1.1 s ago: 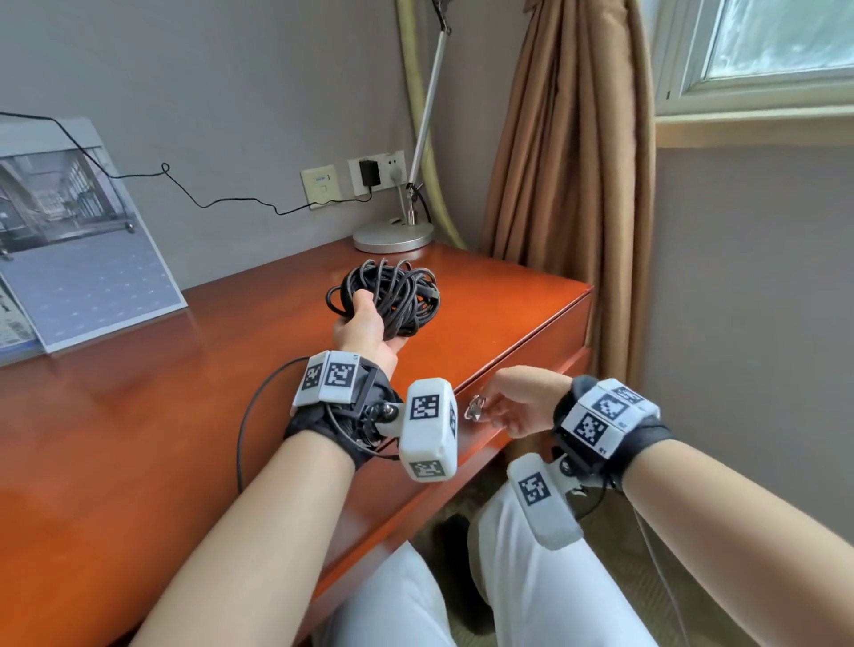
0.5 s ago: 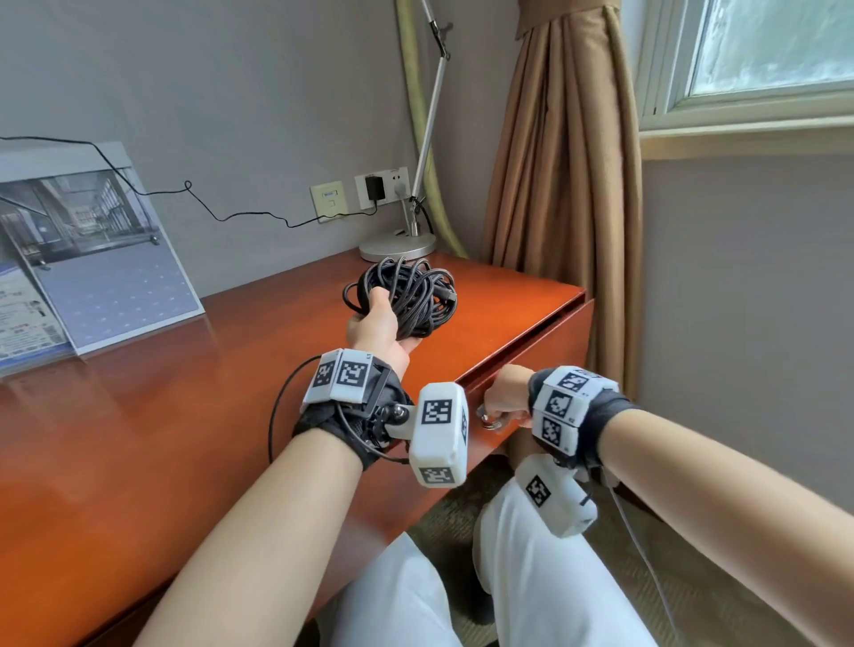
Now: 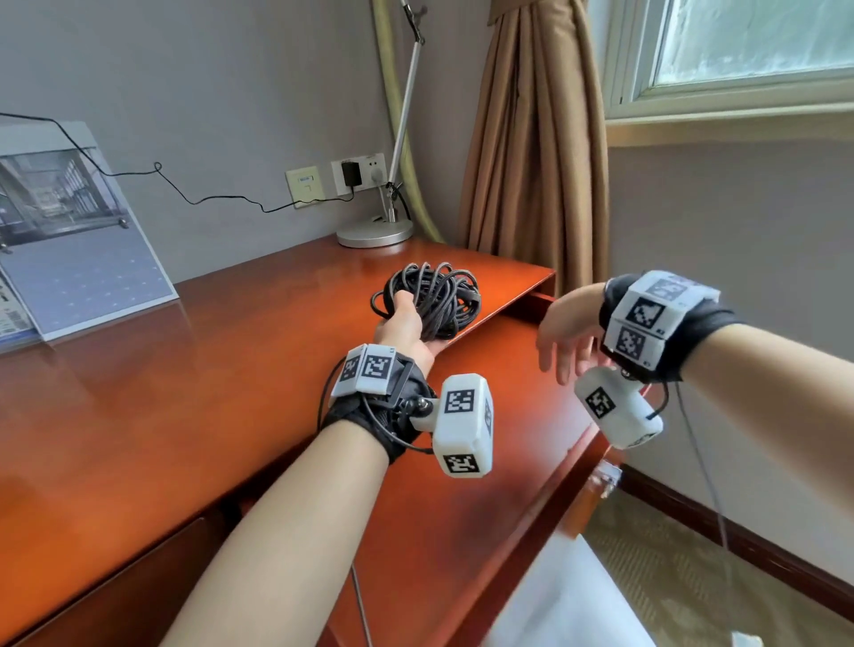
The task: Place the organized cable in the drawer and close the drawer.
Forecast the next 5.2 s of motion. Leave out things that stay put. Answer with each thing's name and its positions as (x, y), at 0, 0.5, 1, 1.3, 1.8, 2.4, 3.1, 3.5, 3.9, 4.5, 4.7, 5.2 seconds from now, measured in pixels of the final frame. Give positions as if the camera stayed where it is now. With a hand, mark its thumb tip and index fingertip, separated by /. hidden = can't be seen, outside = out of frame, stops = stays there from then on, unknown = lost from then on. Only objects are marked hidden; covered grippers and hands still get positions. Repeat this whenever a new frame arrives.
coiled black cable: (431, 299) (500, 335) (517, 364) (483, 358) (466, 359) (456, 349) (444, 354) (441, 346) (452, 344) stops
red-brown wooden drawer: (500, 474) (500, 474) (500, 474) (500, 474) (500, 474) (500, 474) (500, 474) (500, 474) (500, 474) (487, 452) (493, 459) (474, 443)
left hand: (413, 293)/(416, 306) (481, 327)/(474, 348) (499, 358)/(513, 374) (468, 361)/(473, 376) (453, 380)/(428, 374) (438, 370)/(430, 364) unknown
right hand: (549, 360)/(555, 377) (532, 320)/(539, 340) (521, 355)/(522, 364) (481, 349)/(491, 365) (472, 344)/(471, 352) (465, 358)/(455, 345) (452, 346)/(458, 351) unknown

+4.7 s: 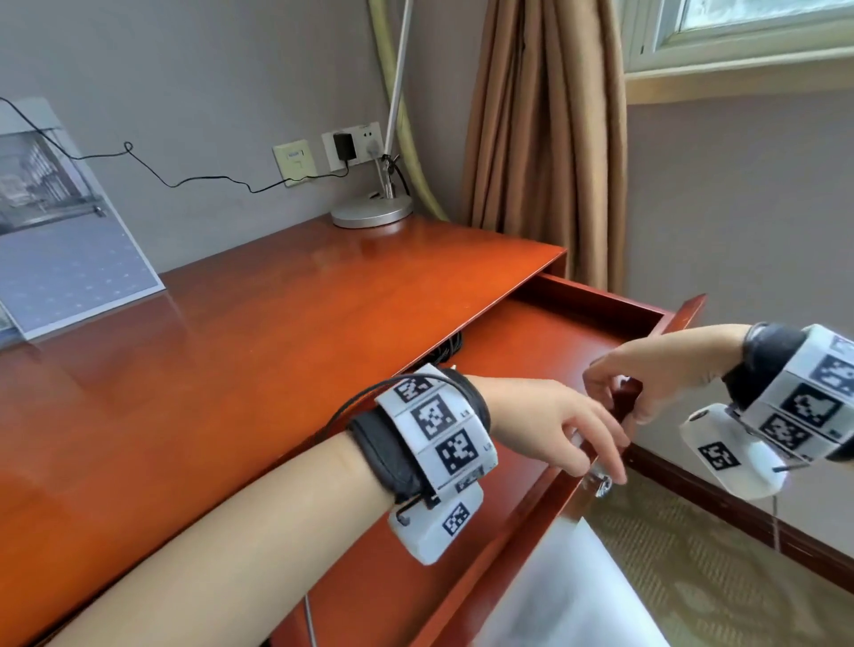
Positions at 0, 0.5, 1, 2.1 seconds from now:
red-brown wooden drawer: (496, 467) (476, 447) (444, 422) (428, 374)
left hand: (583, 457)/(625, 473) (531, 430)/(537, 454) (471, 394)/(481, 417) (462, 408)/(468, 421)
right hand: (629, 424)/(601, 412) (580, 394)/(567, 381) (518, 362)/(510, 352) (474, 329)/(490, 323)

